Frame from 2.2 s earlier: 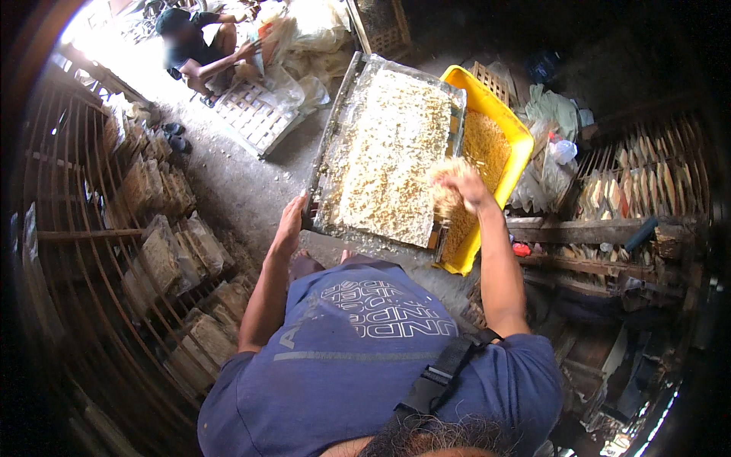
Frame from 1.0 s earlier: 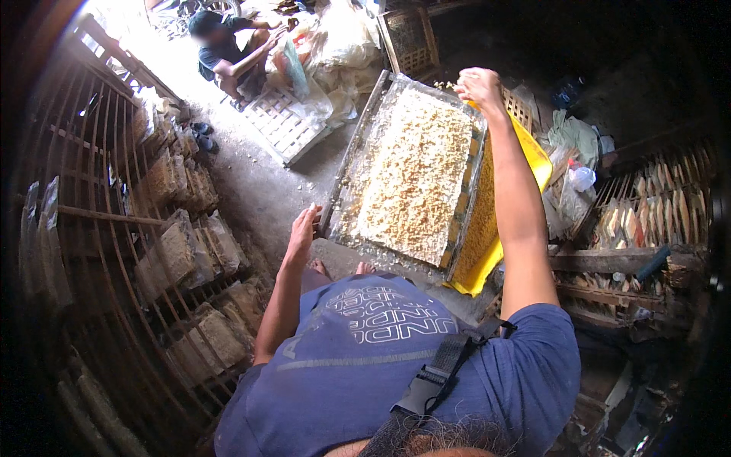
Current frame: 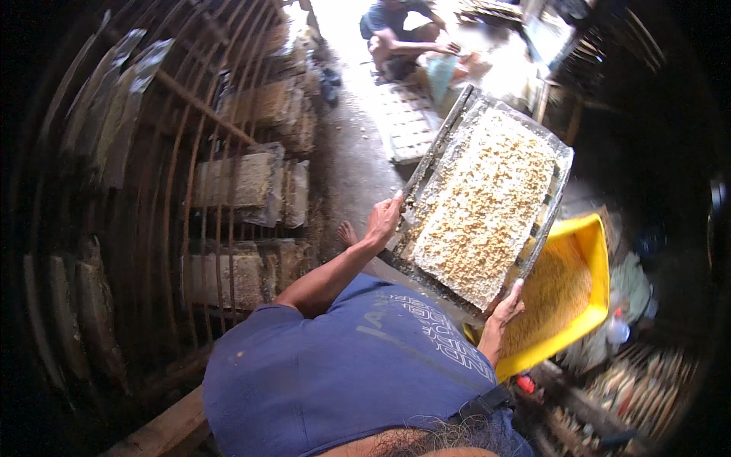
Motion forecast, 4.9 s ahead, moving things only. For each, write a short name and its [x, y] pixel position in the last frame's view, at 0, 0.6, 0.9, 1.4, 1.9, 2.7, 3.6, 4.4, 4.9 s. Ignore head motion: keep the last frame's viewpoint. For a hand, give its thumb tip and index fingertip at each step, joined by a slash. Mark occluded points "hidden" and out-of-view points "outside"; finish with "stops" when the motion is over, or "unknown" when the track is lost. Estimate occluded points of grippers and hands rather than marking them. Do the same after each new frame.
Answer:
wooden tray with pale slab and plastic liner: [482, 203] [362, 130] [346, 102] [319, 84] [285, 73] [238, 73] stops
wooden tray with pale slab and plastic liner: [234, 183] [234, 183] [234, 183] [234, 183] [234, 183] [234, 183] [228, 145] [273, 179] [297, 192]
left hand: [396, 198]/[395, 218] [286, 142]/[292, 159] [289, 136]/[300, 146] [293, 121]/[297, 136] [271, 100]/[271, 120] [294, 138]/[292, 148] [278, 250]/[279, 257] [249, 226]/[267, 226] [253, 232]/[271, 234]
right hand: [518, 283]/[506, 285] [419, 178]/[414, 197] [406, 116]/[408, 133] [371, 59]/[380, 73] [318, 29]/[325, 39] [352, 94]/[358, 101] [264, 116]/[275, 125] [319, 153]/[332, 169] [353, 200]/[362, 220]

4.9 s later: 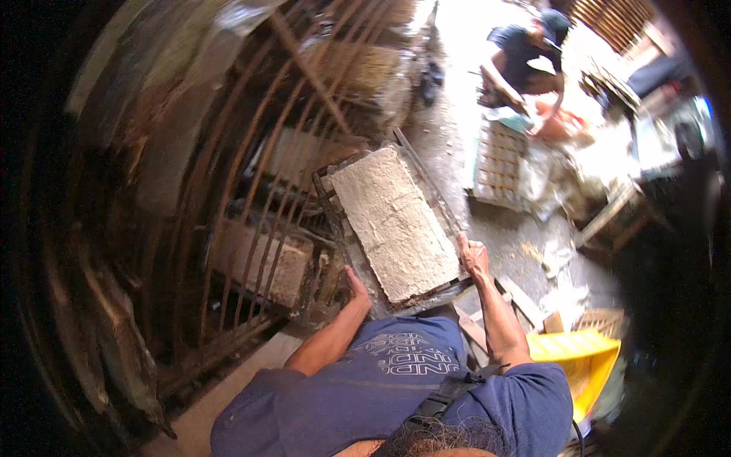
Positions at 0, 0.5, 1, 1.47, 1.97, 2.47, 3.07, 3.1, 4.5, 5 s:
wooden tray with pale slab and plastic liner: [394, 225] [557, 235] [605, 297] [591, 290] [596, 296] [603, 304] [597, 307] [595, 308] [599, 316] [596, 311]
left hand: [344, 266]/[360, 266] [468, 222]/[470, 226] [567, 264]/[556, 275] [557, 265]/[548, 275] [553, 285]/[543, 285] [553, 297]/[548, 282] [543, 299]/[541, 286] [542, 299]/[540, 285] [543, 298]/[538, 285] [533, 296]/[531, 291]
right hand: [460, 235]/[465, 254] [566, 299]/[553, 314] [584, 340]/[571, 343] [597, 324]/[585, 321] [555, 333]/[554, 332] [588, 330]/[585, 326] [597, 323]/[595, 323] [591, 322]/[590, 321] [634, 280]/[633, 281] [616, 307]/[616, 305]

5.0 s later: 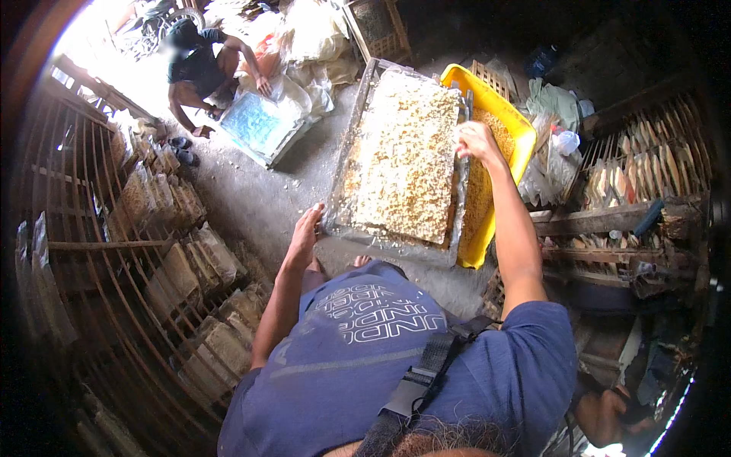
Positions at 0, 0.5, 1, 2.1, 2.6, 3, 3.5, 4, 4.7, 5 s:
wooden tray with pale slab and plastic liner: [404, 158] [406, 157] [413, 161] [283, 172] [148, 168] [130, 160] [128, 139] [122, 143] [125, 122] [129, 113]
left hand: [317, 209]/[326, 207] [324, 199]/[332, 199] [323, 210]/[330, 211] [246, 206]/[258, 220] [160, 223]/[174, 233] [150, 214]/[160, 221] [146, 203]/[157, 216] [145, 194]/[151, 207] [151, 155]/[147, 171] [159, 140]/[152, 158]
right hand: [463, 132]/[459, 131] [468, 107]/[465, 105] [454, 33]/[452, 27] [391, 221]/[392, 238] [243, 176]/[254, 196] [188, 150]/[198, 164] [174, 119]/[186, 123] [157, 119]/[170, 121] [172, 103]/[178, 99] [211, 133]/[218, 131]

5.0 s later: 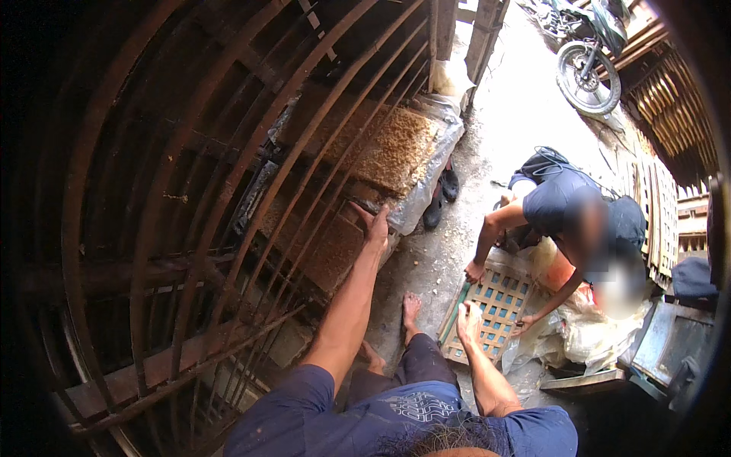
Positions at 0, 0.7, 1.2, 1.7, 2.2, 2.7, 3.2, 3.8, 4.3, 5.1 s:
wooden tray with pale slab and plastic liner: [379, 143] [395, 111] [346, 239] stops
wooden tray with pale slab and plastic liner: [162, 403] [162, 403] [162, 403] [162, 403] [158, 407] [171, 418] outside outside [325, 455] [526, 450]
left hand: [387, 206]/[350, 203] [403, 161]/[363, 159] [388, 330]/[374, 313] [318, 383]/[314, 381] [352, 389]/[350, 386] [275, 400]/[273, 387] [194, 447]/[196, 429] [244, 433]/[239, 406] [270, 375]/[280, 353] [508, 426]/[505, 421]
right hand: [463, 306]/[467, 302] [459, 330]/[459, 333] [445, 313]/[448, 314] [316, 353]/[320, 347] [173, 337]/[154, 334] [212, 347]/[213, 348] [356, 412]/[333, 382] [379, 423]/[388, 426] [430, 441]/[419, 428] [509, 447]/[508, 439]

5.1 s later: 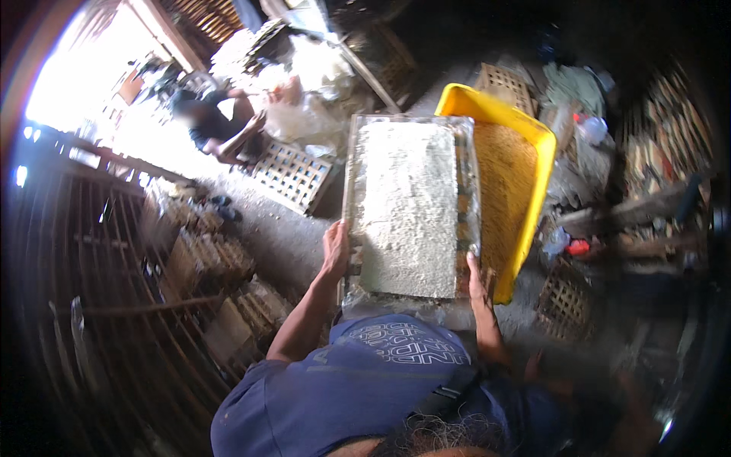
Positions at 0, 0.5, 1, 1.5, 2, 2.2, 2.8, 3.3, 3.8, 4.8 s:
wooden tray with pale slab and plastic liner: [409, 209] [411, 229] [404, 220] [390, 223] [375, 232] [376, 231] [399, 227] [403, 220] stops
left hand: [344, 220]/[353, 224] [351, 264]/[359, 261] [349, 270]/[357, 268] [340, 281]/[346, 270] [329, 297]/[342, 285] [325, 296]/[339, 285] [339, 286]/[347, 276] [342, 281]/[348, 270] [342, 282]/[347, 271] [310, 298]/[317, 289]
right hand: [470, 254]/[476, 253] [495, 192]/[503, 190] [486, 245]/[490, 247] [410, 259]/[408, 254] [426, 223]/[425, 218] [444, 206]/[442, 208] [416, 114]/[418, 116] [491, 239]/[494, 238] [457, 246]/[455, 233] [398, 126]/[399, 132]

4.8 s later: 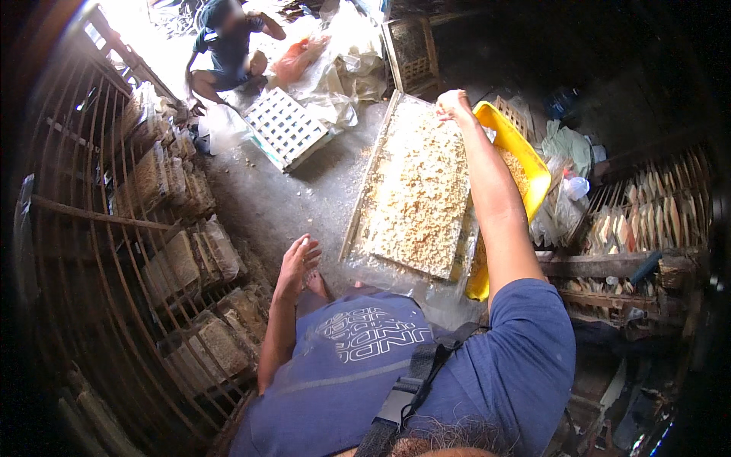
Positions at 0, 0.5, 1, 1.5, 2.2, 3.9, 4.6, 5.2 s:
wooden tray with pale slab and plastic liner: [417, 192] [417, 192] [417, 192] [426, 189] [406, 201] [145, 177] [124, 189] hidden
left hand: [305, 242]/[309, 236] [319, 232]/[324, 230] [321, 243]/[326, 240] [356, 213]/[364, 221] [336, 241]/[345, 253] [154, 214]/[164, 223] [112, 174]/[117, 179] unknown
right hand: [440, 108]/[439, 114] [470, 108]/[473, 109] [471, 117]/[470, 120] [494, 239]/[491, 232] [475, 258]/[471, 259] [158, 135]/[173, 135] [139, 138]/[146, 137] [240, 148]/[250, 148]

